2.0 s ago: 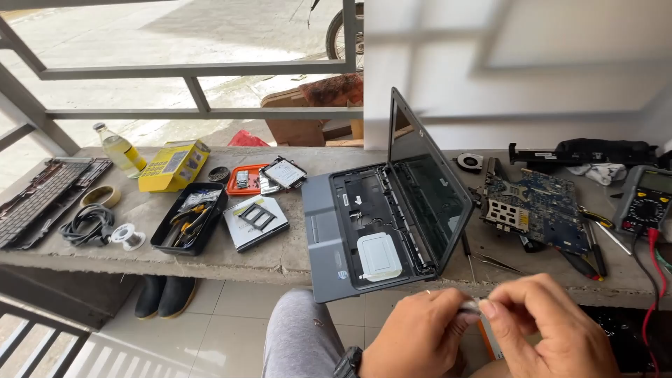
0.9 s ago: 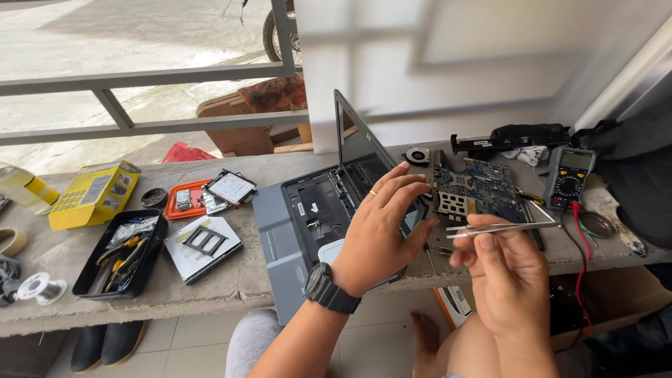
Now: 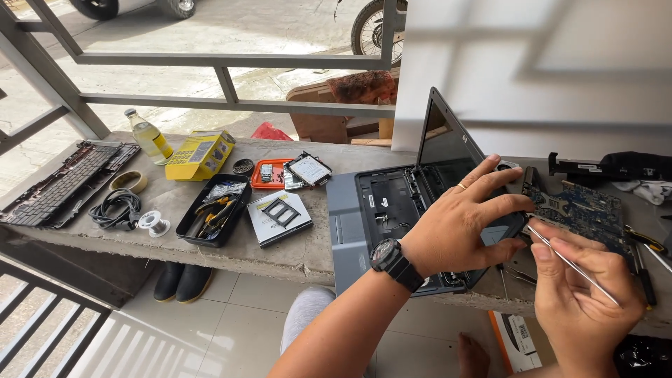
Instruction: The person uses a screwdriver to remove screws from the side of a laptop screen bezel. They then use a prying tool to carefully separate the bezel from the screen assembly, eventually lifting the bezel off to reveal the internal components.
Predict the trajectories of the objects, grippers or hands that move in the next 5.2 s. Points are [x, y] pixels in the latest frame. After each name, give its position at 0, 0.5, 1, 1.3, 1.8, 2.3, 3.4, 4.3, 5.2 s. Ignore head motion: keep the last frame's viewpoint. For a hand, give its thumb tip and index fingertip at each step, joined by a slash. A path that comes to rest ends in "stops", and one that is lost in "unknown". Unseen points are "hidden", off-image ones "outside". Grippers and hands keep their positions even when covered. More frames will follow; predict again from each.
silver tweezers: [572, 266] [564, 268] [557, 269] [559, 267] [559, 266] [558, 266] [540, 295] [497, 317] [496, 313]
left hand: [520, 244]/[528, 207] [509, 255]/[529, 187] [508, 254]/[525, 187] [506, 254]/[527, 186] [499, 253]/[526, 186] [502, 256]/[528, 187] [502, 253]/[528, 179] [451, 296]/[456, 275] [453, 297]/[456, 277]
right hand: [539, 246]/[557, 247] [529, 245]/[549, 251] [525, 243]/[546, 251] [526, 242]/[548, 251] [527, 245]/[546, 251] [526, 243]/[546, 250] [511, 285]/[524, 282] [477, 304]/[483, 305] [476, 300]/[483, 299]

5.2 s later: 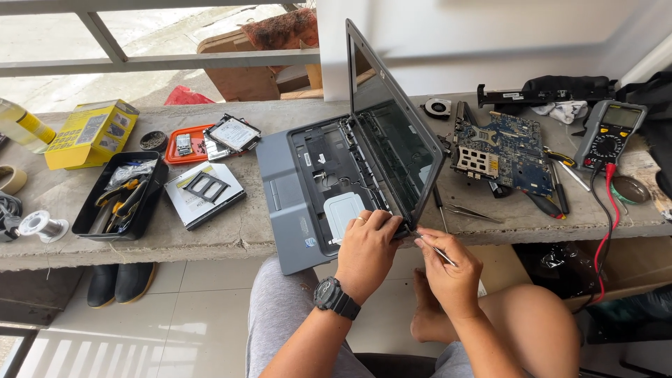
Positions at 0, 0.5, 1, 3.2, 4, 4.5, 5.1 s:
silver tweezers: [438, 251] [461, 246] [476, 196] hidden hidden hidden hidden
black plastic tool box: [121, 195] [121, 195] [121, 195] [110, 208] [113, 214] [104, 216] [132, 222]
left hand: [398, 243]/[399, 223] [399, 238]/[400, 223] [403, 238]/[401, 219] [149, 245]/[142, 238] [84, 239]/[59, 218] [86, 216]/[98, 216] [132, 201]/[129, 195]
right hand: [419, 242]/[424, 240] [448, 237]/[442, 241] [473, 214]/[471, 194] [237, 275]/[228, 276] [155, 208]/[124, 209] [134, 201]/[133, 218] [144, 220]/[124, 226]

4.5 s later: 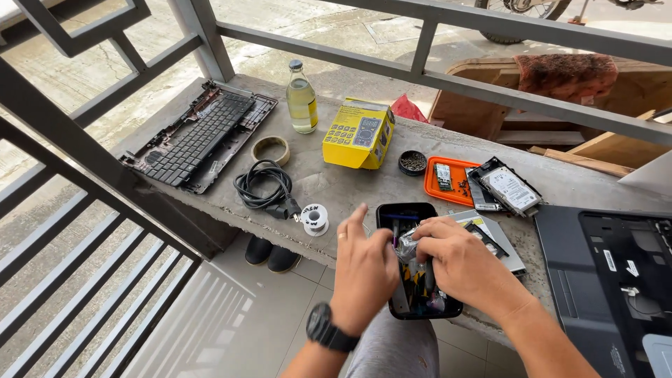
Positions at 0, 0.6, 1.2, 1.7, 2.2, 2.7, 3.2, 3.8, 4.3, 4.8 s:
black plastic tool box: [416, 260] [416, 265] [418, 264] [422, 266] [425, 267] [416, 235] [416, 235] [394, 227] [414, 238] [416, 239]
purple craft knife: [402, 217] hidden hidden hidden [405, 217] [407, 229] [536, 352] outside outside outside
clear plastic blade cap: hidden hidden hidden hidden [396, 175] [373, 183] hidden hidden hidden [446, 284]
left hand: [386, 245]/[390, 246] [391, 226]/[381, 214] [399, 224]/[392, 220] [401, 222]/[399, 229] [395, 178]/[398, 177] [379, 188]/[385, 182] [451, 236]/[446, 240] [431, 277]/[426, 277] [471, 289]/[463, 261] outside
right hand: [435, 249]/[428, 265] [442, 275]/[416, 271] [435, 275]/[416, 268] [441, 275]/[420, 270] [437, 274]/[413, 266] [440, 243]/[429, 201] [532, 354]/[506, 347] outside outside outside

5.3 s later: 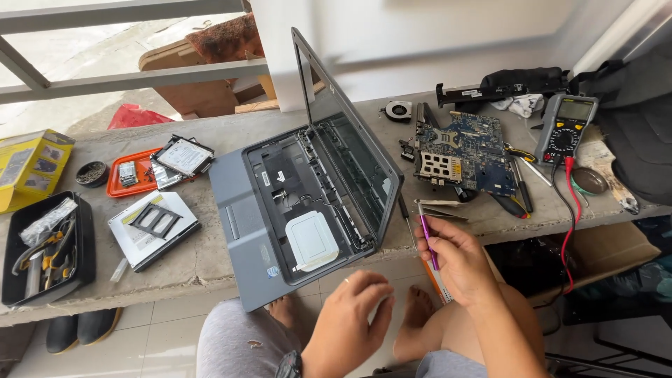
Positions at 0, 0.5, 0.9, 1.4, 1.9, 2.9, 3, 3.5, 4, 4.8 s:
purple craft knife: [428, 237] [434, 233] [429, 236] [432, 231] [427, 237] [423, 248] [419, 254] [410, 260] [399, 264] [389, 261]
left hand: [389, 299]/[392, 292] [392, 307]/[397, 307] [390, 313]/[393, 314] [391, 316]/[394, 319] [395, 320]/[396, 324] [390, 299]/[373, 313] [385, 286]/[374, 297] [379, 247]/[369, 233] [370, 261]/[371, 239] [365, 262]/[356, 228]
right hand: [427, 241]/[418, 221] [430, 238]/[425, 219] [427, 237]/[421, 219] [434, 232]/[429, 228] [435, 223]/[430, 232] [420, 251]/[421, 242] [419, 256]/[414, 242] [409, 262]/[406, 251] [400, 268]/[396, 254] [392, 264]/[387, 250]

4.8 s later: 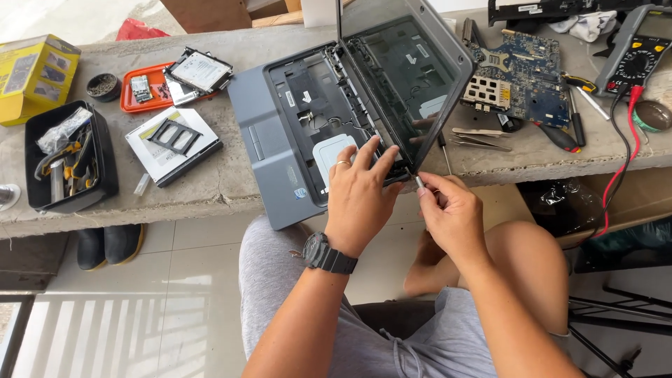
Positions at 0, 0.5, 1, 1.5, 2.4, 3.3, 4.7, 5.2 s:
purple craft knife: [422, 187] [422, 186] [426, 191] [427, 189] [426, 184] [423, 180] [437, 188] [453, 152]
left hand: [397, 187]/[391, 149] [397, 185]/[402, 160] [404, 184]/[401, 161] [411, 181]/[402, 164] [409, 180]/[400, 164] [411, 179]/[401, 163] [417, 171]/[403, 166] [415, 171]/[403, 166]
right hand: [425, 190]/[421, 176] [424, 188]/[422, 175] [424, 185]/[419, 177] [423, 185]/[415, 178] [431, 184]/[423, 169] [430, 180]/[421, 170] [432, 170]/[423, 165] [451, 126]/[450, 116]

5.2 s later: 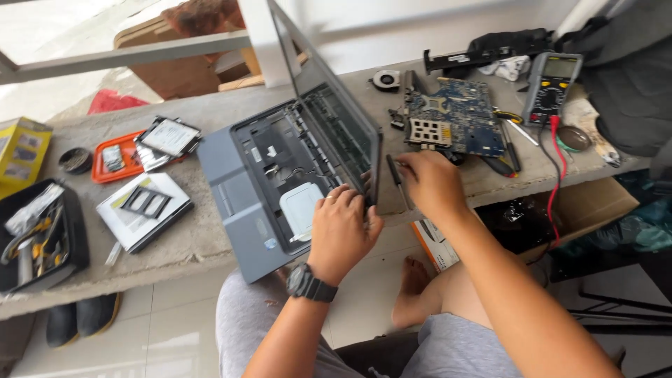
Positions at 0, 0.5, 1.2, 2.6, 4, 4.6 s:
silver tweezers: [425, 169] [425, 169] [425, 169] [425, 169] [380, 215] [377, 212]
purple craft knife: [404, 190] [414, 160] [414, 160] [413, 164] [396, 183] [396, 183]
right hand: [401, 166]/[398, 157] [384, 203]/[374, 186] [381, 200]/[375, 156] [439, 180]/[436, 170] [382, 226]/[388, 205] [383, 220]/[375, 201]

